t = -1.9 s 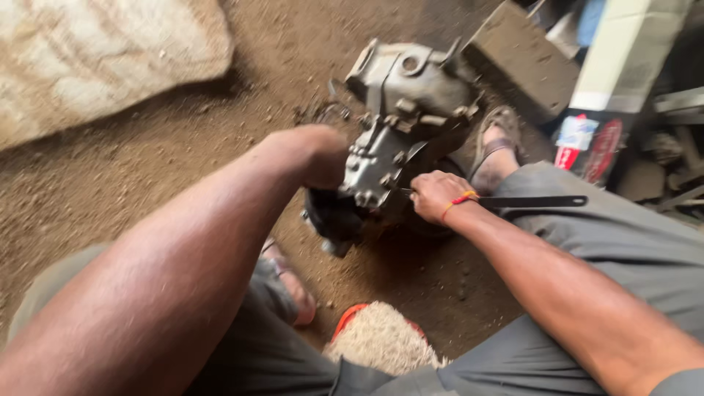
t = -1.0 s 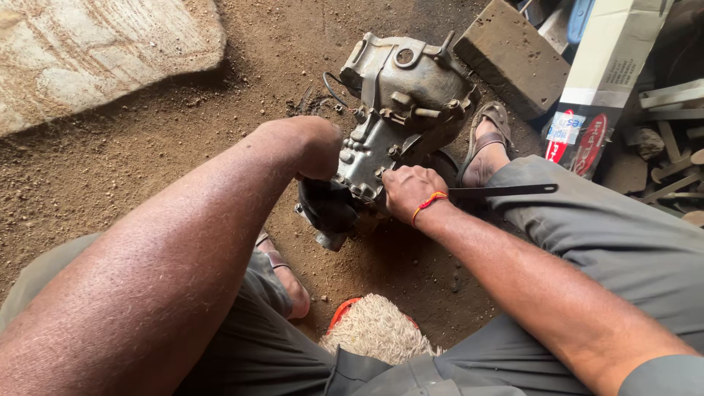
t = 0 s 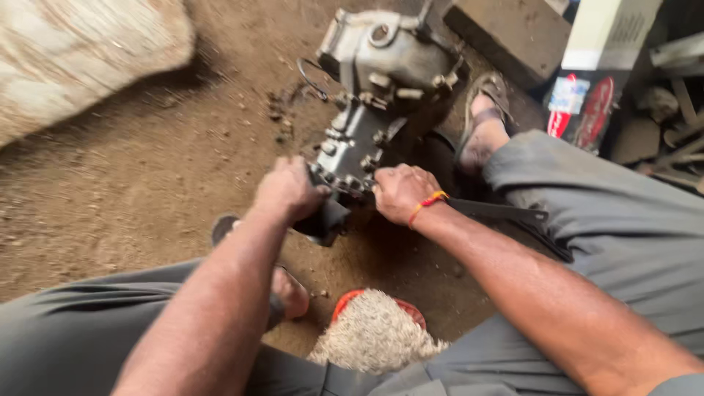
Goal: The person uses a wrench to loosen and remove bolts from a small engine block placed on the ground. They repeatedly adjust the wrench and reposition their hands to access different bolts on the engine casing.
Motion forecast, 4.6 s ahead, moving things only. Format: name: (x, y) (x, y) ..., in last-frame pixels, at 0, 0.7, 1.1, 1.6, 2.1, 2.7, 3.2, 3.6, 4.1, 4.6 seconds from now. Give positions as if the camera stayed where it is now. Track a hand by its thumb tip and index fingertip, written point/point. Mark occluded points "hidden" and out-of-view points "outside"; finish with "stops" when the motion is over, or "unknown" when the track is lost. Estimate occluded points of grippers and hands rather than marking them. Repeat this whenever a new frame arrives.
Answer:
flat metal hacksaw blade: (464, 207) (447, 220) (447, 223) (446, 226) (360, 189) (353, 194) (348, 195) (357, 190) (437, 245) (430, 238)
black rag: (322, 218) (327, 201) (324, 199) (324, 202) (321, 200) (327, 201) (323, 204) stops
left hand: (328, 190)/(298, 165) (345, 225)/(304, 163) (343, 227)/(302, 165) (342, 224)/(301, 166) (338, 226)/(297, 167) (344, 225)/(305, 166) (342, 226)/(303, 168) stops
right hand: (375, 184)/(383, 186) (370, 188)/(371, 171) (366, 189)/(367, 182) (368, 191)/(368, 185) (359, 192)/(361, 183) (362, 197)/(365, 184) (354, 201)/(353, 188) (357, 192)/(356, 183) (363, 198)/(363, 188) (354, 193)/(354, 182)

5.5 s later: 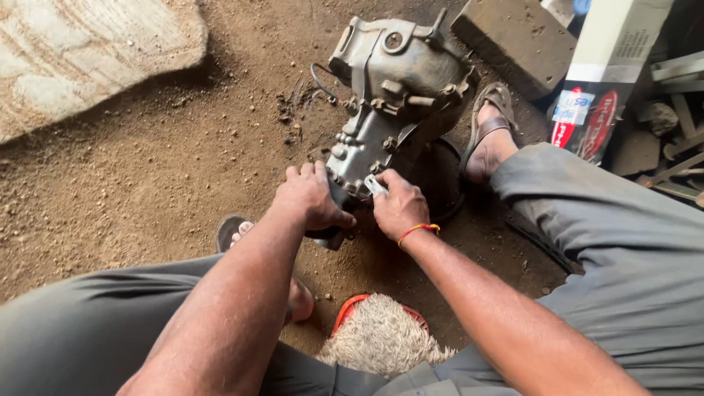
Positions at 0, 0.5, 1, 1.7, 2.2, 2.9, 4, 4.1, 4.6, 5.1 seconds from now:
flat metal hacksaw blade: (376, 187) (444, 230) (459, 213) (446, 192) (444, 185) (448, 179) (441, 149) (444, 165) (450, 218) (368, 190)
right hand: (376, 190)/(377, 175) (372, 189)/(368, 174) (377, 185)/(367, 175) (367, 180)/(351, 175) (368, 188)/(353, 181) (370, 188)/(354, 178) (360, 174)/(355, 172) (363, 184)/(353, 180) (366, 184)/(363, 170) (369, 195)/(371, 184)

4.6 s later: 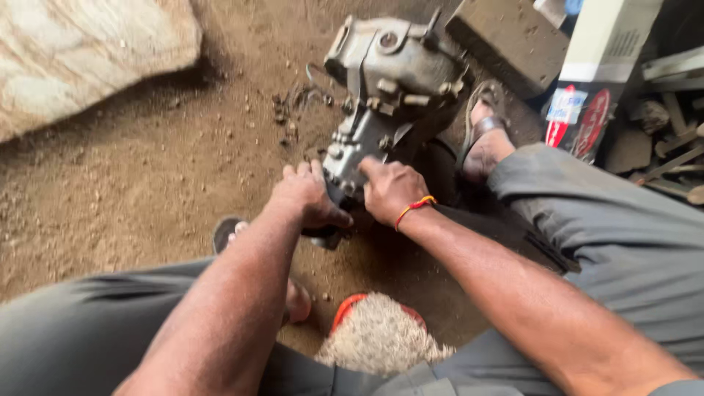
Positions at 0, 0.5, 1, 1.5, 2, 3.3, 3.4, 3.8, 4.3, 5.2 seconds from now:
flat metal hacksaw blade: (449, 215) (367, 187) (364, 188) (444, 227) (417, 152) (543, 69) (538, 77) (528, 81) (524, 208) (518, 199)
black rag: (333, 198) (333, 194) (331, 193) (332, 190) (327, 194) (306, 45) (352, 69) (338, 117) (373, 150) (369, 130)
left hand: (348, 228)/(307, 161) (348, 225)/(307, 159) (346, 225)/(305, 162) (346, 223)/(307, 159) (342, 221)/(310, 177) (302, 57)/(302, 55) (349, 85)/(362, 86) (326, 107)/(324, 110) (373, 189)/(382, 163) (363, 148)/(364, 132)
right hand: (365, 181)/(361, 167) (368, 192)/(370, 181) (371, 193)/(370, 176) (364, 186)/(359, 176) (421, 160)/(418, 138) (528, 91)/(544, 45) (524, 95)/(541, 46) (515, 98)/(527, 55) (439, 178)/(418, 160) (435, 173)/(415, 155)

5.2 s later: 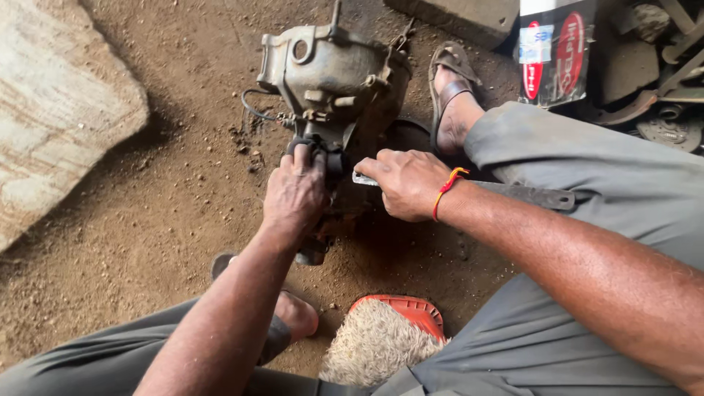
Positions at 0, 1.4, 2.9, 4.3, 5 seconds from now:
flat metal hacksaw blade: (484, 189) (474, 178) (470, 178) (467, 180) (363, 179)
black rag: (319, 157) (318, 196) (323, 185) (319, 185) (356, 198)
left hand: (317, 178)/(316, 160) (302, 201)/(306, 196) (324, 213)/(322, 185) (318, 193)/(316, 186) (398, 237)/(409, 226)
right hand: (388, 186)/(363, 173) (376, 173)/(351, 154) (378, 180)/(353, 166) (377, 183)/(353, 174) (382, 192)/(381, 179)

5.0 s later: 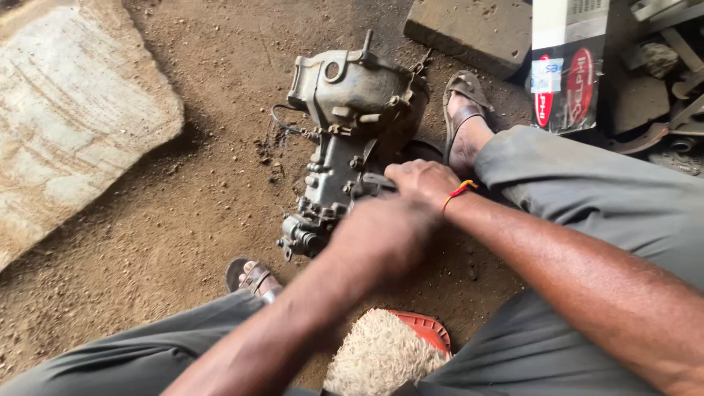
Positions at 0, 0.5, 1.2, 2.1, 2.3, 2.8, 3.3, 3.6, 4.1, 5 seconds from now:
flat metal hacksaw blade: (380, 180) hidden hidden (353, 186) (446, 208) (445, 193) (363, 198) (362, 198) (388, 197) (447, 194)
black rag: (374, 196) (377, 191) (369, 183) (300, 194) stops
left hand: (412, 235)/(423, 225) (424, 210)/(427, 195) (383, 196)/(354, 154) (309, 191)/(289, 195) (314, 193)/(290, 195) stops
right hand: (397, 194)/(396, 182) (400, 190)/(392, 181) (385, 187)/(385, 173) (365, 201)/(370, 194) (359, 197)/(364, 194) (360, 196)/(368, 196) (363, 201)/(372, 200) (364, 202)/(376, 204) (361, 207)/(369, 205) (364, 215)/(361, 191)

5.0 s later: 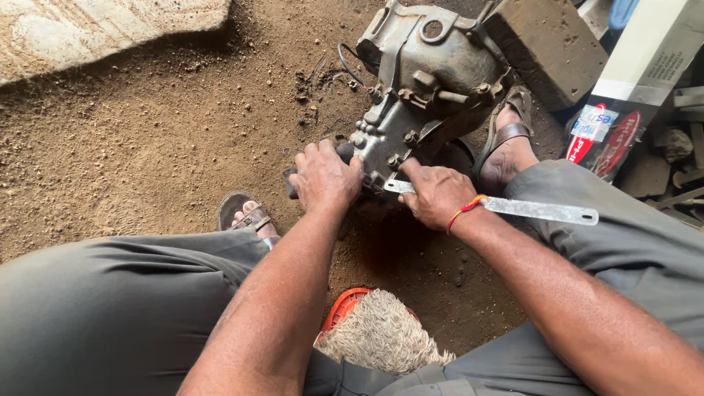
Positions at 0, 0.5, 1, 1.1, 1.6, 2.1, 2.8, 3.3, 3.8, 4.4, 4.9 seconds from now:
flat metal hacksaw blade: (495, 205) (492, 160) (497, 177) (496, 184) (487, 184) (487, 208) (467, 231) (455, 241) (383, 172) (394, 190) (388, 182)
right hand: (401, 197)/(402, 172) (398, 195)/(396, 184) (399, 178)/(402, 173) (393, 188)/(396, 179) (392, 187)/(396, 178) (393, 186)/(398, 179) (390, 187)/(399, 179) (383, 189)/(396, 181) (381, 177)/(397, 172) (395, 203)/(395, 182) (395, 199)/(394, 184)

